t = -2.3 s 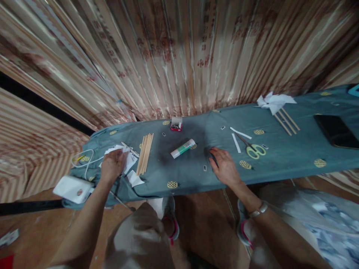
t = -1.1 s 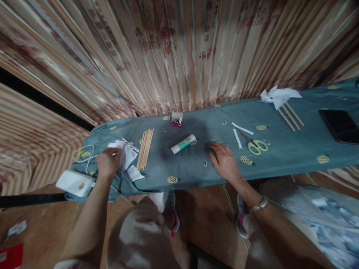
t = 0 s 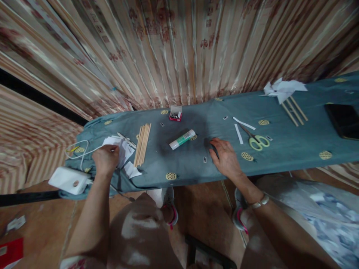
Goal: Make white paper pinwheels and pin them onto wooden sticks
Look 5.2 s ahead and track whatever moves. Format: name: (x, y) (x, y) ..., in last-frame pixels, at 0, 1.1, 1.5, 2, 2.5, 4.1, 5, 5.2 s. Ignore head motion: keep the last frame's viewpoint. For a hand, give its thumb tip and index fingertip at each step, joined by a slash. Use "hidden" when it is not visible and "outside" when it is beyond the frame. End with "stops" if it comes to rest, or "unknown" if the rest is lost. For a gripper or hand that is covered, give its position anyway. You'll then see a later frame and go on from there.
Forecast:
left hand: (116, 147)/(117, 147) (126, 142)/(122, 141) (125, 142)/(123, 140) (122, 146)/(124, 141) (125, 148)/(122, 143) (152, 175)/(153, 166) (119, 155)/(119, 155) (119, 155)/(118, 156)

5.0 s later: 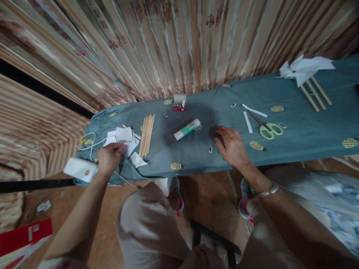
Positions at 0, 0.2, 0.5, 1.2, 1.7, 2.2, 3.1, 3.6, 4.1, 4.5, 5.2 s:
white paper square: (123, 134) (124, 135) (124, 135) (221, 138) (222, 135) (229, 136) (219, 138) (217, 139) (217, 139) (219, 138) (221, 138)
left hand: (124, 145)/(124, 146) (124, 145)/(124, 146) (122, 145)/(123, 146) (216, 155)/(220, 153) (219, 151)/(222, 147) (220, 136)/(214, 128) (212, 152)/(214, 140) (211, 152)/(212, 147) (211, 151)/(211, 147) (216, 154)/(219, 145) (219, 165)/(220, 147)
right hand: (216, 139)/(214, 132) (216, 139)/(214, 132) (216, 139)/(214, 132) (229, 142)/(232, 125) (227, 151)/(222, 149) (246, 142)/(249, 124) (225, 141)/(220, 142) (221, 139)/(220, 142) (221, 138)/(221, 141) (221, 138)/(220, 141) (222, 140)/(222, 136)

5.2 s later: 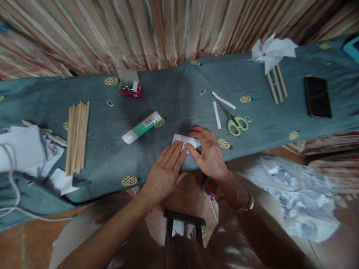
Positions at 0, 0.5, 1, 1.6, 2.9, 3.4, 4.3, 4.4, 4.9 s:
white paper square: (186, 143) (184, 145) (182, 150) (178, 151) (189, 142) (183, 127) (171, 117) (172, 118) (173, 120)
green-handled scissors: (233, 121) (233, 121) (233, 121) (233, 121) (233, 121) (229, 122) (206, 149) stops
left hand: (186, 171)/(186, 151) (174, 175)/(179, 160) (167, 171)/(171, 167) (167, 160)/(167, 148) (201, 152)/(191, 151) (199, 138)/(189, 136) (189, 127)/(181, 124) (190, 128)/(182, 125) (190, 130)/(183, 126)
right hand: (187, 143)/(188, 137) (199, 141)/(198, 134) (194, 146)/(195, 141) (187, 154)/(186, 139) (210, 133)/(206, 135) (232, 128)/(231, 123) (208, 157)/(193, 151) (208, 158)/(193, 150) (206, 161)/(193, 152)

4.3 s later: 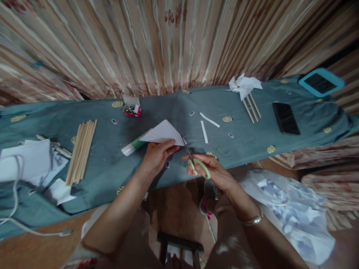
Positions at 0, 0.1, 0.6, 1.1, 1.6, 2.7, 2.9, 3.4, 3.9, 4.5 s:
white paper square: (164, 134) (165, 135) (166, 136) (169, 139) (172, 140) (180, 145) (183, 147) (185, 146) (180, 143) (181, 147)
green-handled scissors: (192, 160) (193, 160) (193, 162) (193, 162) (194, 161) (199, 160) (201, 159) (201, 158) (215, 141) (220, 135)
left hand: (178, 141)/(172, 140) (179, 142)/(173, 140) (179, 144)/(175, 141) (182, 148)/(177, 143) (185, 149)/(179, 144) (194, 156)/(189, 149) (197, 158)/(192, 152) (199, 157)/(194, 154) (193, 152)/(186, 151) (194, 159)/(187, 159)
right hand: (193, 166)/(183, 162) (192, 166)/(183, 162) (191, 170)/(183, 163) (190, 171)/(183, 164) (189, 170)/(185, 163) (194, 167)/(194, 165) (196, 164)/(196, 165) (197, 162)/(197, 166) (212, 143)/(218, 139) (206, 141)/(201, 140)

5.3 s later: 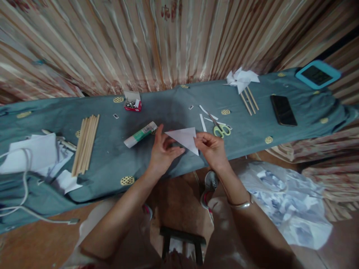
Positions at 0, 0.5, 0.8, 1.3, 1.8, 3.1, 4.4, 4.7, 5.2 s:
white paper square: (186, 138) (185, 147) (182, 149) (178, 153) (176, 154) (176, 152) (177, 152) (175, 154) (174, 154)
left hand: (185, 149)/(168, 127) (181, 152)/(185, 152) (175, 157)/(177, 158) (172, 165)/(174, 164) (168, 159)/(169, 156) (179, 176)/(181, 158) (170, 176)/(173, 160) (161, 178)/(164, 168) (156, 172)/(159, 163)
right hand: (190, 140)/(190, 142) (190, 147)/(190, 134) (197, 155)/(185, 149) (190, 160)/(185, 161) (185, 153)/(183, 153) (183, 150)/(182, 150) (190, 152)/(189, 144) (194, 152)/(191, 146) (189, 153)/(187, 147)

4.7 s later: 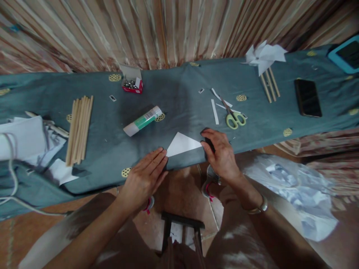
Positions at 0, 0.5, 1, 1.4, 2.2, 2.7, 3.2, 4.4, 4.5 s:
white paper square: (182, 144) (181, 144) (180, 144) (186, 144) (176, 122) (161, 105) (165, 107) stops
green-handled scissors: (232, 114) (232, 114) (232, 114) (229, 120) (218, 122) (188, 149) stops
left hand: (165, 171)/(169, 159) (160, 164)/(163, 154) (172, 147)/(171, 143) (181, 148)/(176, 154) (165, 124)/(164, 122) (155, 111)/(153, 111) (158, 112)/(157, 114) stops
right hand: (204, 143)/(200, 136) (198, 144)/(195, 137) (195, 147)/(193, 147) (226, 122)/(222, 117) (219, 127)/(219, 120) (186, 162)/(177, 149) (185, 161)/(177, 151) (182, 163)/(178, 152) (182, 164)/(178, 152)

